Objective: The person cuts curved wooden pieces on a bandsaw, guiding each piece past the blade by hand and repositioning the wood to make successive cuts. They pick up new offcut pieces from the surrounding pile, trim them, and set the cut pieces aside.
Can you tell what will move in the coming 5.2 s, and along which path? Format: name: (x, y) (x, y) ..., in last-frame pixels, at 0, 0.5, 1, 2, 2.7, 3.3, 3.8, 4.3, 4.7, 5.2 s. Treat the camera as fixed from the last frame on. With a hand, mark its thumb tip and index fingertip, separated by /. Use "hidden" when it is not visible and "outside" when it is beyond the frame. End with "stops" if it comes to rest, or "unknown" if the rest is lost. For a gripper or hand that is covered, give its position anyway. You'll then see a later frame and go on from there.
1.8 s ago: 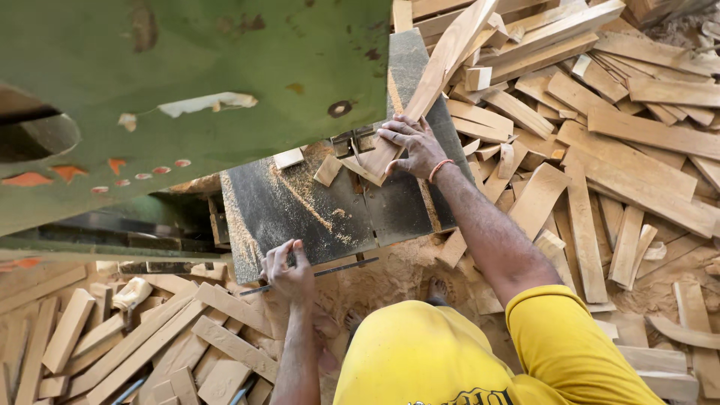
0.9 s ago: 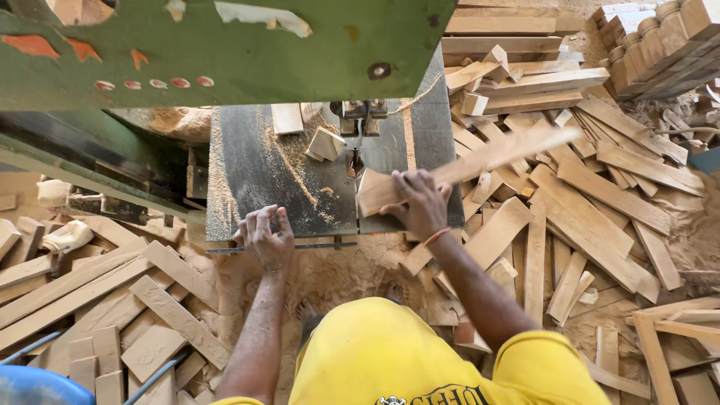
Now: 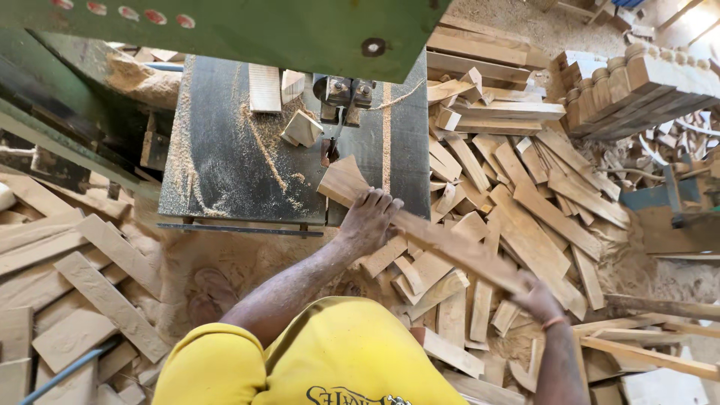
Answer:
long curved wooden plank: (433, 237) (403, 259) (396, 250) (395, 248) (395, 246) (392, 243) (389, 241) (384, 239) stops
left hand: (405, 232)/(398, 199) (411, 242)/(379, 233) (411, 228)/(382, 224) (407, 222)/(381, 219) (403, 216)/(378, 215) (399, 212)/(377, 211) (397, 209)/(375, 209) (395, 208)/(374, 207) stops
right hand: (498, 292)/(504, 273) (467, 339)/(464, 328) (463, 334)/(459, 325) (468, 326)/(454, 319) (464, 323)/(450, 319) (459, 325)/(447, 317) (454, 324)/(444, 318) (449, 323)/(438, 315) (444, 323)/(434, 316) (442, 322)/(433, 316)

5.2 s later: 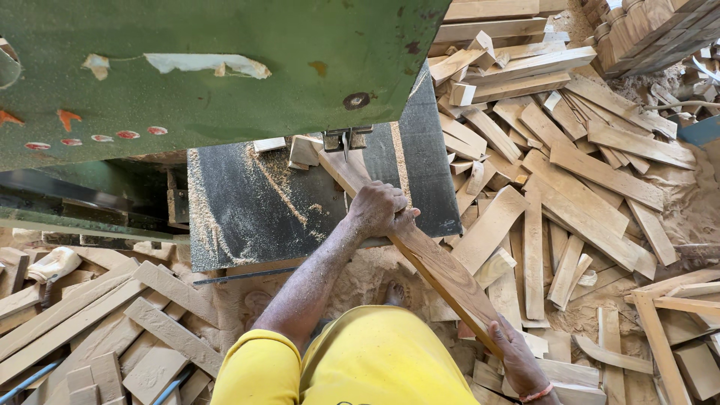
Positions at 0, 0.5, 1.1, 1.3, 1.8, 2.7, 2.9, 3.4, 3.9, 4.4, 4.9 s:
long curved wooden plank: (412, 242) (410, 240) (407, 238) (405, 238) (403, 236) (401, 237) (399, 238) (398, 236) (399, 236) (396, 232) (393, 232)
left hand: (418, 213)/(397, 212) (417, 210)/(395, 210) (414, 209)/(392, 207) (412, 208)/(390, 207) (413, 208)/(396, 204) (442, 255)/(415, 246) (440, 254)/(415, 244) (436, 252)/(415, 243) (431, 247)/(412, 239) (427, 245)/(410, 238) (423, 245)/(408, 238)
right hand: (494, 322)/(483, 313) (490, 322)/(479, 312) (484, 320)/(465, 320) (483, 320)/(465, 324) (477, 321)/(468, 308) (465, 319)/(457, 304) (463, 319)/(455, 305) (457, 317)/(451, 305) (453, 317)/(444, 304) (446, 316)/(438, 301) (440, 318)/(432, 305)

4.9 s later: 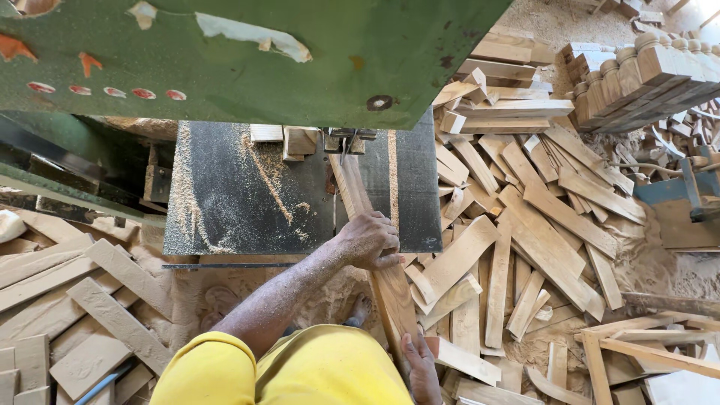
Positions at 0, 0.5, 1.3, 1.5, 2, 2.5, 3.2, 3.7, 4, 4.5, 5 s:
long curved wooden plank: (374, 244) (367, 248) (365, 251) (364, 251) (363, 251) (358, 250) (358, 250) (357, 248) (357, 245) (355, 241) (355, 238)
left hand: (403, 261)/(388, 252) (399, 273)/(382, 260) (393, 293)/(375, 267) (390, 293)/(375, 267) (388, 289)/(373, 265) (383, 293)/(366, 270) (381, 295)/(367, 272) (381, 293)/(367, 270) (381, 292)/(367, 269) (381, 287)/(368, 265) (382, 284)/(367, 261)
right hand: (408, 335)/(401, 322) (397, 346)/(394, 331) (382, 339)/(382, 327) (379, 339)/(377, 328) (356, 355)/(373, 326) (350, 364)/(367, 328) (349, 366)/(367, 332) (347, 364)/(367, 329) (346, 363)/(365, 326) (346, 360)/(365, 322) (346, 357)/(366, 320)

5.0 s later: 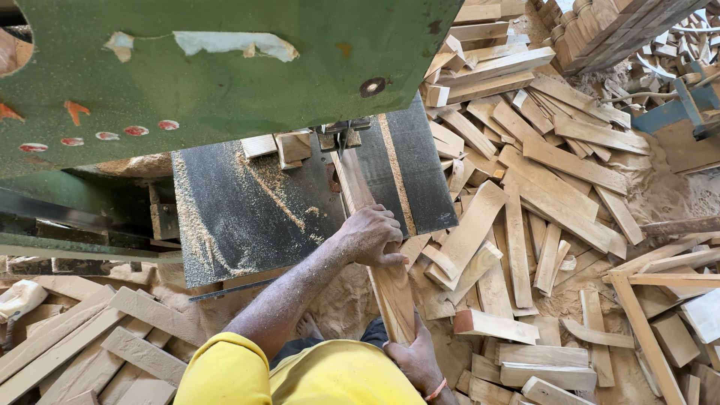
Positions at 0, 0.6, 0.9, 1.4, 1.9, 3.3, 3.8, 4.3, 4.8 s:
long curved wooden plank: (370, 226) (368, 221) (367, 218) (365, 213) (364, 209) (362, 201) (361, 201) (359, 199) (359, 194)
left hand: (408, 265)/(388, 247) (406, 261)/(387, 244) (405, 259)/(386, 242) (405, 256)/(386, 240) (402, 254)/(383, 238) (400, 246)/(380, 228) (413, 284)/(405, 254) (411, 282)/(391, 261) (410, 277)/(390, 258)
right hand: (388, 344)/(399, 304) (387, 341)/(397, 302) (387, 339)/(397, 301) (386, 336)/(396, 295) (383, 333)/(395, 291) (382, 322)/(394, 282) (379, 318)/(390, 284) (378, 318)/(386, 283) (377, 313)/(389, 275)

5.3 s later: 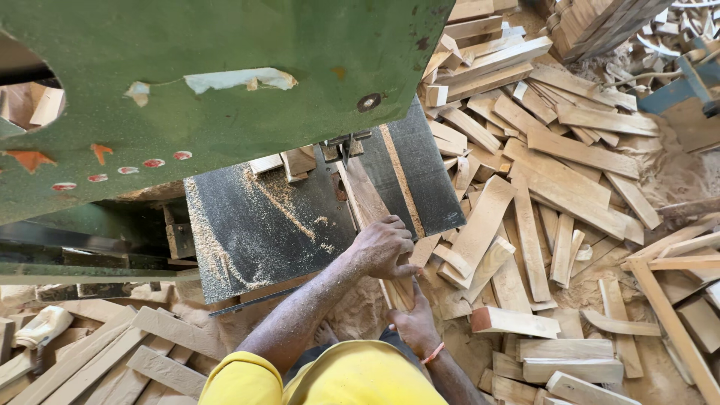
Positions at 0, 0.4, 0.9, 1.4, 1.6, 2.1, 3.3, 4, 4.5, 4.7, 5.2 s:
long curved wooden plank: (366, 198) (365, 190) (364, 189) (363, 187) (362, 188) (361, 187) (357, 184) (354, 180) (353, 178) stops
left hand: (421, 274)/(398, 258) (420, 271)/(399, 252) (427, 287)/(400, 272) (423, 287)/(395, 271) (422, 292)/(395, 277) (417, 282)/(391, 268) (411, 273)/(387, 261) (405, 268)/(385, 255) (405, 265)/(382, 252) (403, 262)/(383, 250) (400, 256)/(381, 246)
right hand: (390, 313)/(400, 273) (387, 306)/(391, 276) (381, 304)/(381, 294) (373, 302)/(376, 293) (372, 313)/(377, 288) (370, 305)/(373, 283) (365, 295)/(370, 286) (361, 290)/(366, 286) (358, 285)/(363, 284) (357, 284)/(362, 276) (355, 280)/(361, 267)

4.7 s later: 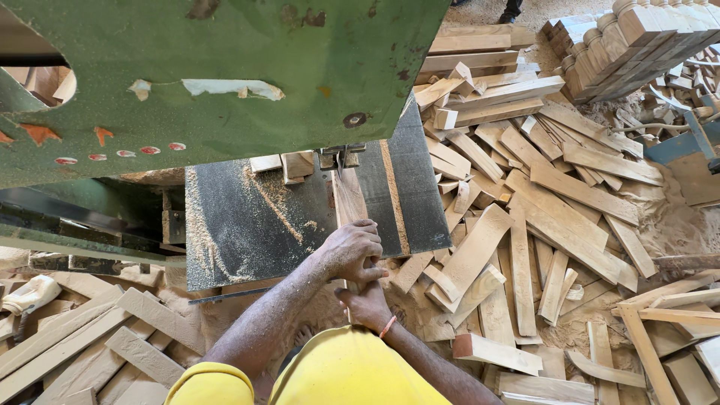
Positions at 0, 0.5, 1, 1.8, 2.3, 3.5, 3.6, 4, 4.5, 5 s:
long curved wooden plank: (348, 189) (346, 185) (347, 182) (348, 179) (348, 178) (346, 177) stops
left hand: (384, 278)/(367, 263) (383, 271)/(366, 259) (337, 282)/(330, 270) (354, 308)/(342, 268) (352, 307)/(344, 276) (351, 296)/(344, 272) (351, 295)/(343, 272) (352, 292)/(343, 270) (351, 288)/(343, 267) (354, 281)/(345, 259)
right hand: (338, 294)/(344, 286) (337, 290)/(345, 277) (334, 280)/(364, 240) (341, 277)/(369, 246) (343, 270)/(367, 242) (342, 261)/(367, 229) (342, 260)/(367, 229) (342, 257)/(366, 224) (342, 254)/(366, 221) (343, 249)/(366, 215)

